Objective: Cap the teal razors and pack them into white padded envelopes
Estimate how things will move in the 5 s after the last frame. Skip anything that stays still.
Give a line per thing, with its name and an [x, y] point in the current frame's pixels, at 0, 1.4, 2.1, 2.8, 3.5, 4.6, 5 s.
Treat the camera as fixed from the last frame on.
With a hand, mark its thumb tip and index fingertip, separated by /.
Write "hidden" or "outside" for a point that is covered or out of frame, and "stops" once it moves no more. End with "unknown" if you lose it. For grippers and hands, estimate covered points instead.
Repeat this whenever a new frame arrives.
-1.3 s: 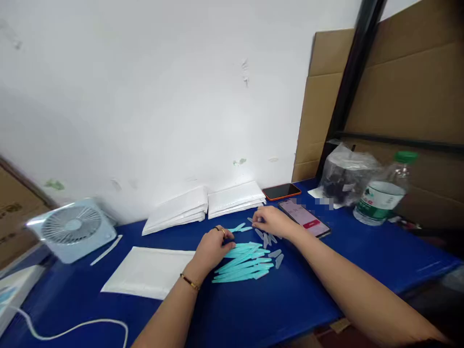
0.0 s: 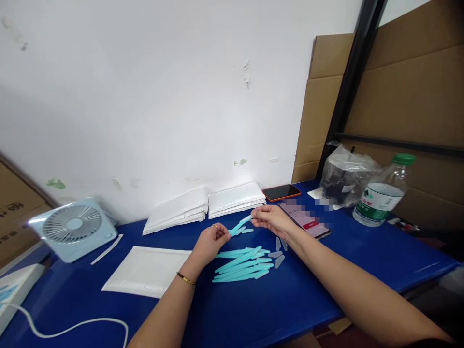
teal razor: hidden hidden [246, 251] [236, 232] [235, 233] hidden hidden
left hand: [230, 235]/[227, 237] [230, 231]/[227, 235] [237, 254]/[235, 257] [230, 238]/[230, 243] [228, 237]/[227, 241] [239, 258]/[238, 250] [237, 253]/[233, 254]
right hand: [252, 215]/[253, 214] [244, 222]/[244, 222] [265, 240]/[261, 242] [258, 228]/[258, 230] [252, 227]/[253, 225] [274, 245]/[273, 244] [266, 236]/[264, 236]

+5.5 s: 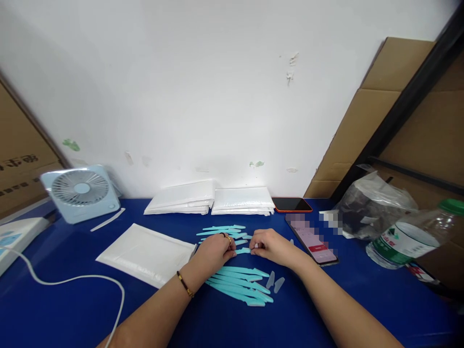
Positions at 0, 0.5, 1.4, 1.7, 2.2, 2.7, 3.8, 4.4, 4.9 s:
clear razor cap: [279, 284] [279, 284] [279, 284] [278, 286] [256, 263] [260, 260] hidden hidden hidden
clear razor cap: [270, 280] [271, 281] [253, 253] hidden hidden hidden hidden hidden hidden
left hand: [235, 253]/[234, 253] [235, 259]/[233, 260] [237, 257]/[235, 256] [239, 276]/[239, 270] [241, 270]/[238, 268] [238, 269]/[235, 267] [243, 289]/[243, 275] [229, 258]/[228, 258] [228, 237]/[228, 239]
right hand: [253, 252]/[252, 253] [273, 281]/[268, 276] [257, 254]/[254, 253] [286, 292]/[278, 279] [261, 267]/[256, 267] [268, 257]/[264, 263] [302, 267]/[283, 241] [268, 259]/[259, 259] [263, 244]/[258, 239]

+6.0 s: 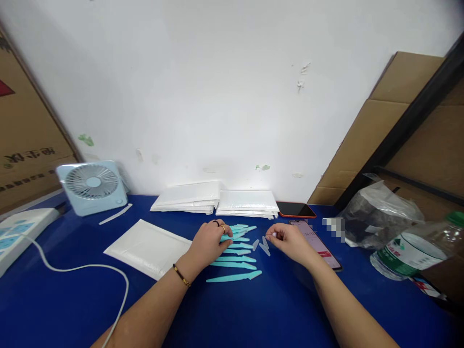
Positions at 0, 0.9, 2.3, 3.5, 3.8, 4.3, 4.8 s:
teal razor: [235, 277] [235, 277] [235, 277] [235, 277] [248, 281] [252, 299] [246, 249]
left hand: [231, 242]/[232, 238] [230, 258]/[228, 258] [229, 240]/[228, 242] [238, 264]/[237, 257] [238, 276]/[236, 278] [243, 298]/[244, 277] [238, 254]/[241, 255]
right hand: [268, 237]/[268, 239] [263, 267]/[261, 261] [260, 244]/[255, 243] [264, 232]/[257, 231] [265, 234]/[263, 238] [268, 232]/[269, 232] [269, 238]/[269, 237]

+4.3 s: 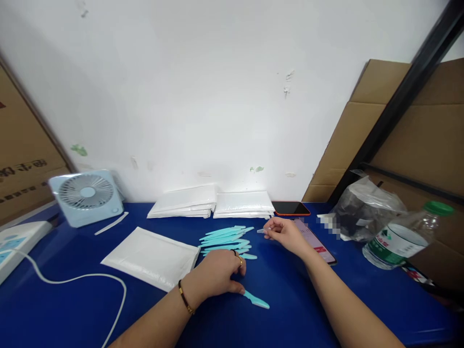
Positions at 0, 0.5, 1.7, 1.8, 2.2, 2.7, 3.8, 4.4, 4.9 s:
bunch of teal razors: [228, 241] [228, 241] [228, 241] [228, 241] [234, 243] [242, 254] [237, 263] outside [279, 317]
teal razor: [251, 297] [243, 249] [242, 242] [244, 242] hidden hidden hidden hidden hidden
clear razor cap: [261, 231] [259, 236] [257, 236] [253, 241] hidden hidden hidden hidden hidden
left hand: [243, 298]/[243, 277] [236, 255]/[239, 256] [234, 246]/[233, 250] [235, 247]/[235, 251] [232, 265]/[226, 228] [230, 259]/[234, 250] [251, 251]/[251, 237] [274, 301]/[250, 293] [272, 285]/[268, 289]
right hand: [264, 231]/[265, 231] [265, 237]/[265, 236] [263, 236]/[263, 238] [259, 241]/[259, 241] [249, 260]/[244, 236] [247, 258]/[242, 242] [230, 231]/[225, 227] [268, 304]/[230, 266] [250, 268]/[248, 264]

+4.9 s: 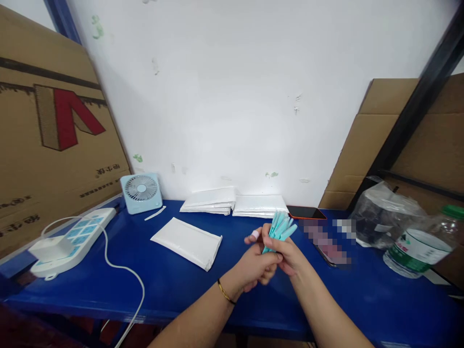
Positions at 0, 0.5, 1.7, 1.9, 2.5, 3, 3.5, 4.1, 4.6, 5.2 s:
white padded envelope: [188, 243] [183, 237] [209, 256] [210, 254] [215, 253] [220, 251] [219, 249] [236, 236] [235, 232] [241, 209]
bunch of teal razors: [278, 235] [306, 237] [254, 251] [256, 252] [264, 240] [291, 230] [269, 230] [244, 210] [243, 209] hidden
left hand: [283, 259]/[279, 262] [220, 254]/[223, 242] [243, 255]/[245, 253] [241, 248]/[242, 248] [248, 249]/[248, 239] [242, 263]/[248, 225] [248, 252]/[251, 227] [253, 234]/[247, 211] [240, 226]/[252, 212] [243, 206]/[247, 199]
right hand: [264, 239]/[263, 240] [308, 218]/[307, 235] [261, 262]/[254, 256] [257, 269]/[257, 263] [256, 247]/[263, 248] [284, 214]/[282, 224] [258, 222]/[252, 216] [252, 209]/[251, 186] [259, 220]/[248, 191] [266, 200]/[257, 180]

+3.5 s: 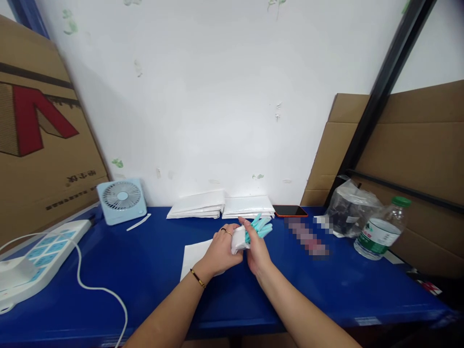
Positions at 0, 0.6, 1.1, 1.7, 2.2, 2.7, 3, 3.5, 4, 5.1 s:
white padded envelope: [210, 253] [227, 239] [227, 235] [232, 211] [230, 262] [228, 251] [252, 203] [248, 201] [253, 200] [253, 200]
white padded envelope: [196, 203] [196, 203] [196, 203] [196, 203] [196, 203] [196, 203] [196, 203] [196, 203] [191, 200] [232, 205]
bunch of teal razors: [258, 230] [234, 212] [234, 211] hidden hidden hidden hidden hidden hidden hidden
left hand: [240, 253]/[242, 229] [244, 235]/[238, 213] [232, 228]/[242, 213] [234, 208]/[237, 201] [233, 313]/[241, 293] [236, 275]/[240, 272] [205, 216]/[202, 209] [206, 221]/[206, 219] [196, 215]/[201, 217] [249, 209]/[236, 182]
right hand: [247, 222]/[242, 218] [242, 210]/[241, 188] [250, 220]/[238, 193] [256, 201]/[246, 182] [252, 291]/[240, 278] [248, 278]/[240, 268] [272, 183]/[270, 187] [267, 195]/[267, 192] [214, 195]/[215, 193] [248, 228]/[242, 228]

